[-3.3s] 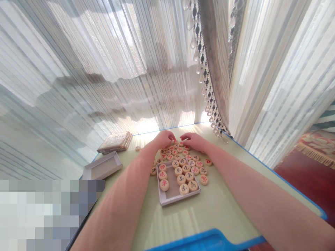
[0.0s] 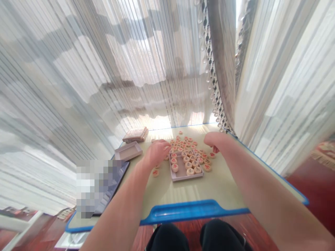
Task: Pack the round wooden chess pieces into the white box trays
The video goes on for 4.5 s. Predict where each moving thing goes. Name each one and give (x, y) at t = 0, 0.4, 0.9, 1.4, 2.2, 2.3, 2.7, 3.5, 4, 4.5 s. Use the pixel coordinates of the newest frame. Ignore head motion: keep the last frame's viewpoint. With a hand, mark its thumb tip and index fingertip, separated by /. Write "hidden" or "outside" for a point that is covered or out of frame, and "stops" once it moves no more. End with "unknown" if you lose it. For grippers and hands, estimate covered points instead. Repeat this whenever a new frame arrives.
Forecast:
round wooden chess piece with red character: (212, 155) (212, 155) (207, 152) (204, 148) hidden hidden hidden hidden hidden hidden
left hand: (169, 148)/(170, 149) (172, 148)/(169, 154) (174, 148)/(170, 155) (174, 147)/(168, 157) (166, 151)/(172, 148) (164, 151)/(172, 147) (155, 148)/(159, 147) (160, 159)/(156, 163) (158, 142)/(160, 146) (165, 145)/(170, 143)

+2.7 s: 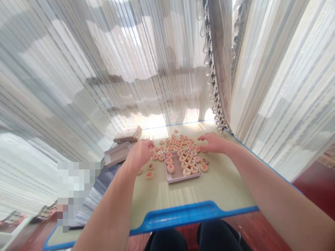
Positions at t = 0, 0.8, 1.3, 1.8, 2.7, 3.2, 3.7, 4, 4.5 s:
round wooden chess piece with red character: hidden hidden hidden (194, 138) (174, 174) stops
left hand: (149, 149)/(153, 148) (154, 160)/(151, 164) (152, 142)/(154, 146) (159, 145)/(165, 143) (162, 149)/(166, 149) (161, 149)/(166, 151) (165, 151)/(169, 151) (170, 166)/(175, 168) (170, 168)/(174, 169)
right hand: (199, 147)/(198, 141) (188, 142)/(186, 140) (193, 143)/(192, 144) (191, 140)/(191, 137) (175, 179)/(169, 178) (175, 180)/(173, 179) (175, 180)/(173, 178) (175, 180)/(172, 180) (177, 179)/(173, 182)

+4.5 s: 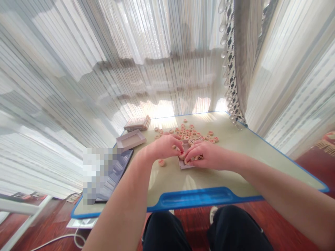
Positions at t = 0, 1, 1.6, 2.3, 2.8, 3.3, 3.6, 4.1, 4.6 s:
left hand: (181, 154)/(185, 155) (181, 154)/(184, 154) (181, 154)/(184, 155) (181, 154)/(184, 154) (175, 147)/(183, 147) (176, 146)/(183, 147) (170, 143)/(182, 145) (179, 153)/(180, 154) (178, 151)/(179, 152)
right hand: (190, 164)/(185, 166) (187, 166)/(186, 167) (189, 170)/(185, 167) (190, 169)/(187, 168) (191, 172)/(183, 167) (190, 174)/(183, 167) (190, 174)/(184, 168) (189, 158)/(185, 160) (191, 156)/(192, 163)

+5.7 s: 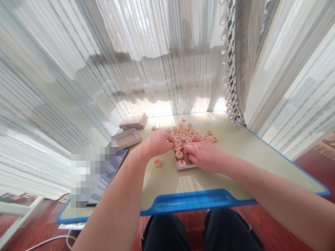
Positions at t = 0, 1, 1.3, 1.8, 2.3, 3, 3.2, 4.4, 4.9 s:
left hand: (170, 144)/(175, 149) (167, 142)/(176, 142) (167, 141)/(176, 141) (168, 138)/(176, 142) (172, 137)/(179, 140) (171, 130)/(178, 130) (169, 130)/(177, 129) (165, 133)/(172, 132) (165, 138)/(173, 136)
right hand: (188, 153)/(191, 160) (187, 148)/(188, 154) (187, 146)/(188, 153) (186, 147)/(187, 153) (198, 133)/(194, 138) (209, 128)/(206, 129) (206, 131)/(205, 133) (205, 132)/(200, 132) (204, 132)/(200, 132)

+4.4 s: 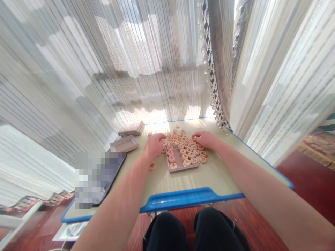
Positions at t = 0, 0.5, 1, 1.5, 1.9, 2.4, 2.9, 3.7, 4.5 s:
round wooden chess piece with red character: hidden hidden hidden (152, 162) (152, 163) (155, 156) (172, 159) stops
left hand: (160, 140)/(166, 138) (160, 145)/(167, 142) (152, 143)/(158, 141) (149, 151)/(153, 146) (154, 144)/(159, 140) (155, 150)/(156, 147) (170, 168)/(168, 157) (174, 168)/(175, 162) (172, 168)/(175, 159)
right hand: (196, 138)/(192, 138) (195, 138)/(192, 138) (192, 139)/(189, 139) (190, 139)/(189, 139) (190, 139)/(188, 135) (190, 137)/(190, 136) (178, 163)/(179, 161) (177, 163)/(179, 162) (178, 164)/(173, 159)

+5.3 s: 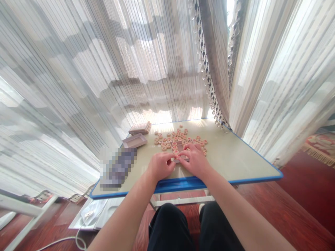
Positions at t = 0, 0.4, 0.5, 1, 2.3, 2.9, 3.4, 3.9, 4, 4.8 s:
round wooden chess piece: hidden hidden hidden hidden hidden hidden (161, 157) (161, 154) (162, 153) (174, 134)
left hand: (171, 161)/(177, 158) (171, 161)/(176, 158) (171, 161)/(176, 158) (171, 160)/(175, 158) (170, 158)/(174, 153) (171, 156)/(175, 154) (160, 159)/(165, 149) (162, 158)/(165, 152) (162, 158)/(163, 154) (175, 137)/(175, 133)
right hand: (179, 157)/(178, 156) (181, 157)/(180, 157) (181, 157)/(181, 157) (182, 157)/(182, 159) (181, 156)/(181, 157) (175, 154)/(180, 156) (179, 152)/(183, 156) (179, 154)/(182, 158) (179, 154)/(182, 158) (183, 130)/(180, 129)

